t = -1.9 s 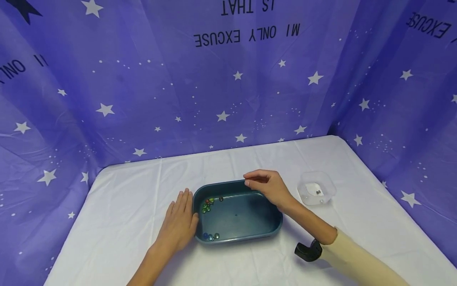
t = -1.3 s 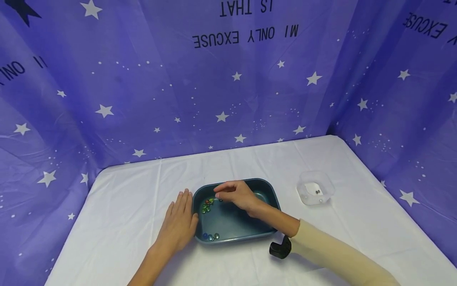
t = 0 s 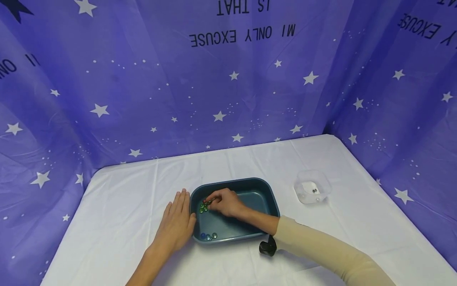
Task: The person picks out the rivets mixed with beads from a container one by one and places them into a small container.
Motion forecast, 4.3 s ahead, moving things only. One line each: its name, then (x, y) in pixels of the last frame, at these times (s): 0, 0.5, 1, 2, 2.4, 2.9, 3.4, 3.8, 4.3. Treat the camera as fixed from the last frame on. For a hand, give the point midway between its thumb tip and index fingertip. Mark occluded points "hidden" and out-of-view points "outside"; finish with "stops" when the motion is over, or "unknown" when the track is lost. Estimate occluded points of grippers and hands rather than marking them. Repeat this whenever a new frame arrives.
small metal rivet: hidden hidden hidden (207, 201) (211, 195) (220, 185) (248, 172) (276, 168) (304, 172)
right hand: (206, 206) (206, 207) (206, 208) (205, 203) (210, 196) (220, 186) (247, 173) (276, 169) (304, 173)

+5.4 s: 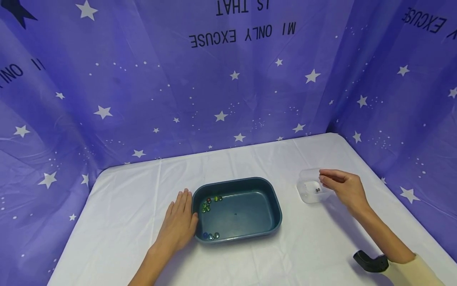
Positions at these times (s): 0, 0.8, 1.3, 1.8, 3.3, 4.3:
small metal rivet: (319, 174) (314, 191) stops
right hand: (321, 176) (306, 175) (268, 176) (236, 177) (205, 206) (206, 207)

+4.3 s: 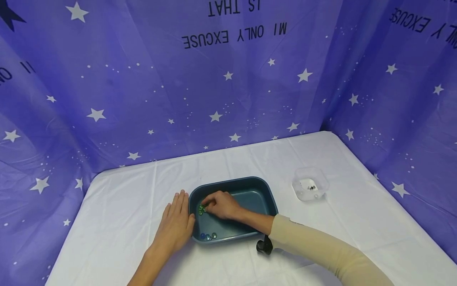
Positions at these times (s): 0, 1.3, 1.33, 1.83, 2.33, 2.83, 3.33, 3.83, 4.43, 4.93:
small metal rivet: hidden (203, 199) (204, 198) (211, 189) (227, 179) (253, 171) (278, 164) (300, 165) (313, 168) (315, 170)
right hand: (202, 207) (201, 201) (202, 200) (210, 191) (227, 180) (253, 172) (278, 165) (301, 167) (314, 169) (316, 170)

